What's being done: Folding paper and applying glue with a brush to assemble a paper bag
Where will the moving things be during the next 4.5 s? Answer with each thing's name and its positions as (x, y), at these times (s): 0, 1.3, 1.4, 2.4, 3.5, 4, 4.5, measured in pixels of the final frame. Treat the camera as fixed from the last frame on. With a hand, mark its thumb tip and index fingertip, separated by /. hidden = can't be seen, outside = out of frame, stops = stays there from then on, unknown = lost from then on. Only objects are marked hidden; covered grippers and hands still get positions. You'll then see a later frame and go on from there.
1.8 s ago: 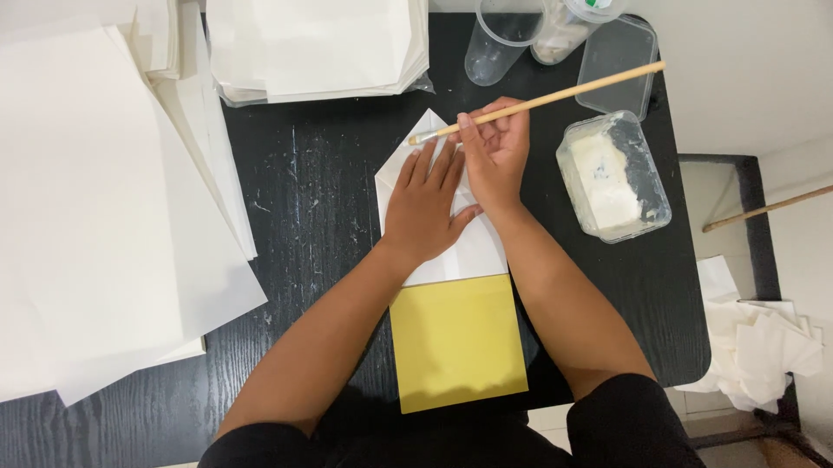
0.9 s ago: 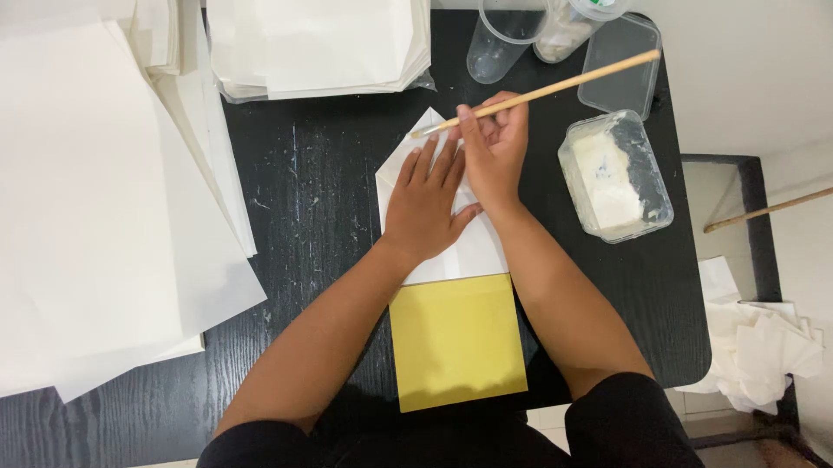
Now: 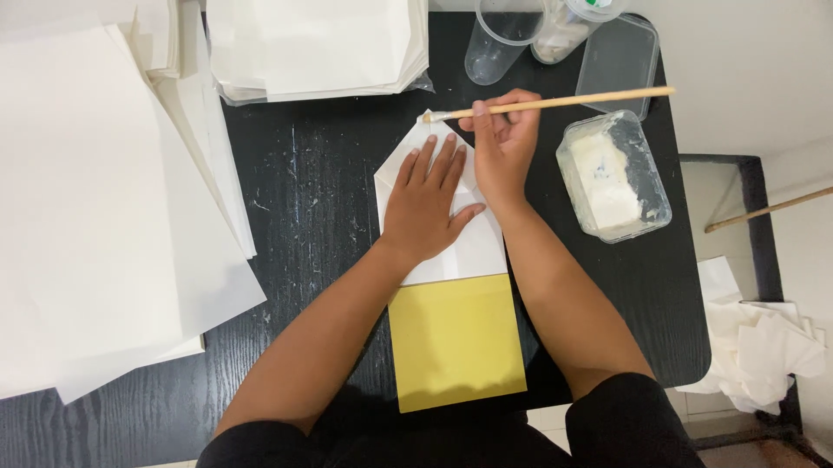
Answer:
wooden glue brush: (549, 103) (548, 118) (539, 116) (545, 126) (575, 122) (547, 115) (550, 118)
right hand: (483, 103)/(501, 102) (475, 113)/(492, 110) (468, 115)/(485, 111) (475, 120)/(488, 118) (495, 122)/(505, 118) (477, 117)/(490, 110) (486, 107)/(495, 108)

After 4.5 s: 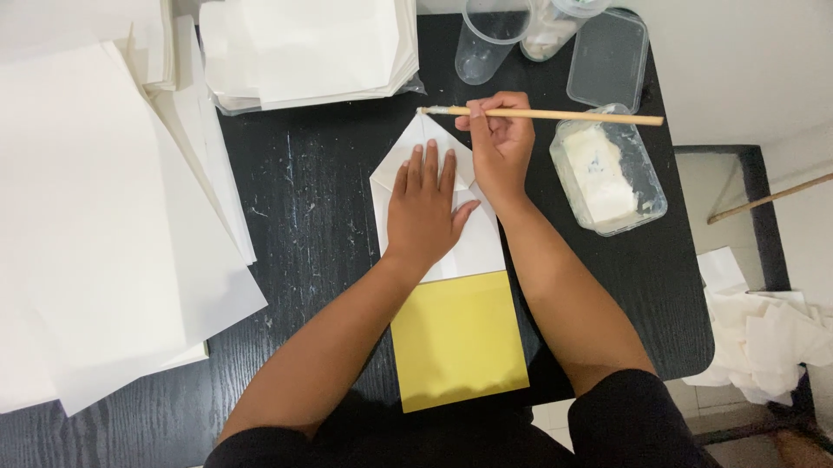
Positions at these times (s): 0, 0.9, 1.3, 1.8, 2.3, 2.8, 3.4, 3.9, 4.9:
wooden glue brush: (540, 114) (543, 116) (553, 120) (558, 125) (551, 124) (530, 124) (536, 121) (564, 105) (588, 105)
right hand: (476, 106)/(485, 107) (474, 115)/(486, 108) (479, 114)/(490, 112) (483, 121)/(488, 115) (474, 122)/(481, 111) (456, 130)/(469, 115) (466, 117)/(477, 107) (494, 116)/(500, 106) (520, 102)/(526, 98)

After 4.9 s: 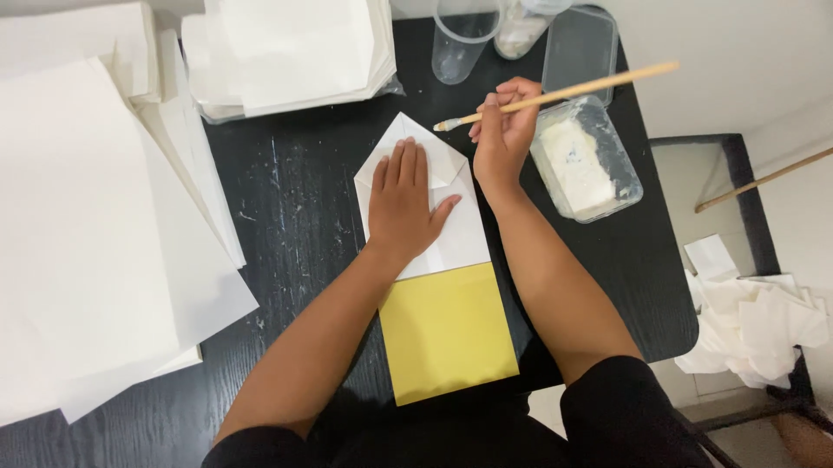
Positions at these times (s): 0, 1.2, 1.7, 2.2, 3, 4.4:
wooden glue brush: (557, 95) (612, 157) (592, 159) stops
white paper bag with yellow cardboard insert: (432, 263) (433, 264) (431, 263) (435, 262) (415, 254) (417, 277)
left hand: (459, 195)/(420, 147) (463, 199)/(422, 151) (462, 199)/(421, 150) (415, 174)/(374, 110) (406, 161)/(368, 100) (388, 158)/(376, 96)
right hand: (494, 96)/(500, 92) (607, 144)/(593, 120) (621, 164)/(598, 124) (445, 143)/(457, 127) (411, 156)/(441, 103) (425, 166)/(427, 118)

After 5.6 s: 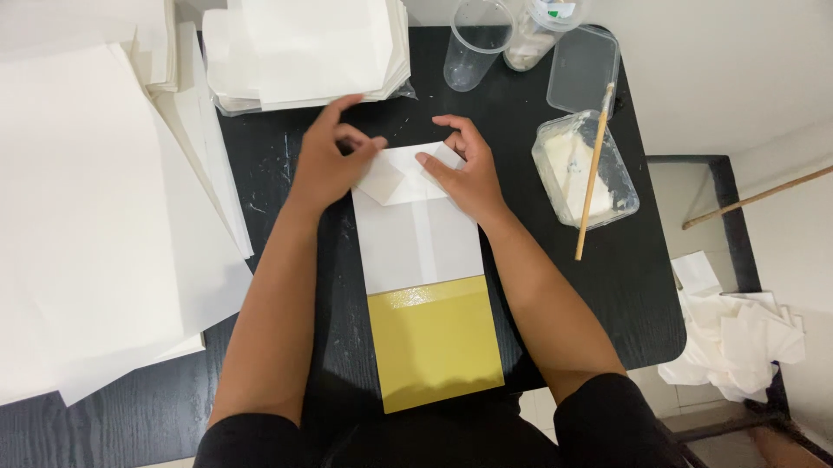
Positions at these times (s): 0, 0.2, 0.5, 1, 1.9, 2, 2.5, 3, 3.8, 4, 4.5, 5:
white paper bag with yellow cardboard insert: (424, 276) (424, 274) (424, 272) (423, 268) (422, 267) (422, 267) (420, 276) (422, 267) (423, 266) (422, 266) (420, 265) (414, 255)
left hand: (381, 145)/(364, 99) (400, 156)/(387, 125) (414, 177)/(404, 137) (398, 153)/(401, 130) (387, 141)/(392, 150) (375, 137)/(384, 158) (395, 146)/(400, 153) (412, 171)/(400, 136) (410, 163)/(400, 143) (400, 149)/(398, 143) (374, 131)/(386, 152) (368, 118)/(385, 137)
right hand: (423, 156)/(437, 121) (426, 152)/(439, 117) (429, 153)/(442, 115) (425, 157)/(442, 109) (434, 145)/(445, 110) (449, 136)/(447, 113) (423, 154)/(429, 117) (423, 159)/(441, 112) (431, 155)/(443, 113) (432, 149)/(444, 113) (448, 136)/(446, 117) (419, 178)/(439, 108)

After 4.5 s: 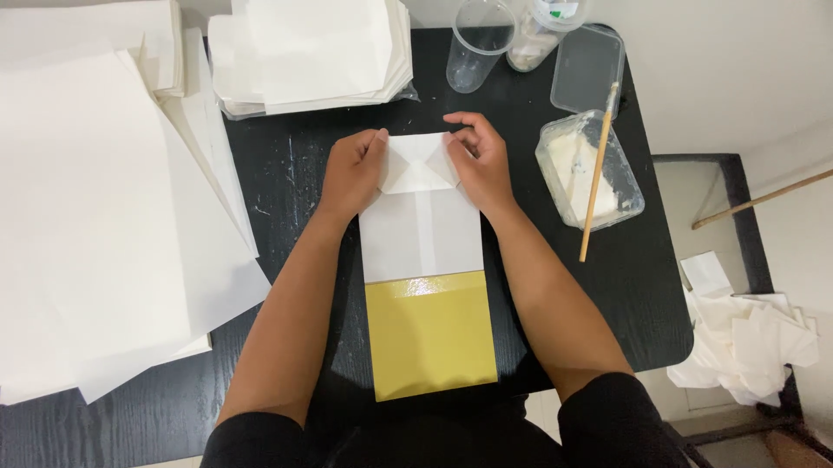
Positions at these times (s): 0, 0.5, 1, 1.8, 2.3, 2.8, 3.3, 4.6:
white paper bag with yellow cardboard insert: (423, 266) (417, 257) (422, 272) (421, 200) (376, 213) (388, 213) (395, 211) (454, 190)
left hand: (376, 133)/(388, 154) (370, 121)/(387, 139) (410, 151)/(407, 148) (376, 188)/(339, 189) (343, 181)/(308, 174) (354, 182)/(322, 187) (356, 181)/(325, 192) (467, 279)/(456, 236)
right hand: (450, 138)/(448, 119) (421, 180)/(440, 110) (427, 153)/(430, 129) (576, 130)/(578, 129) (532, 165)/(527, 179) (541, 160)/(537, 171) (545, 153)/(542, 168) (475, 192)/(492, 168)

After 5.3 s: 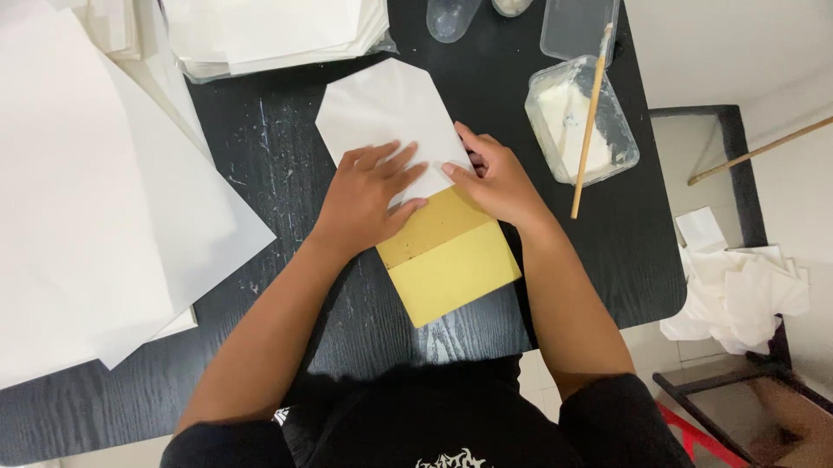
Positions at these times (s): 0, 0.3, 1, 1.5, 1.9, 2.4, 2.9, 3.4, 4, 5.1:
wooden glue brush: (591, 121) (591, 121) (591, 121) (591, 121) (592, 125) (536, 219) (508, 209) (479, 176) (455, 165) (439, 151)
white paper bag with yellow cardboard insert: (416, 195) (411, 191) (407, 187) (421, 182) (419, 178) (418, 179) (414, 181) (399, 165) (408, 160) (411, 151)
left hand: (423, 201)/(425, 165) (416, 195)/(413, 189) (409, 189)/(405, 189) (412, 178)/(409, 202) (422, 182)/(415, 182) (411, 185)/(400, 192) (419, 194)/(416, 196) (371, 146)/(351, 123) (321, 130)/(294, 99) (296, 139)/(295, 100)
right hand: (445, 171)/(456, 127) (444, 175)/(450, 128) (441, 177)/(435, 175) (646, 154)/(607, 104) (579, 127)/(573, 122) (519, 221)/(506, 203) (500, 211)/(504, 201) (480, 184)/(462, 170) (451, 169)/(441, 153) (437, 154)/(434, 152)

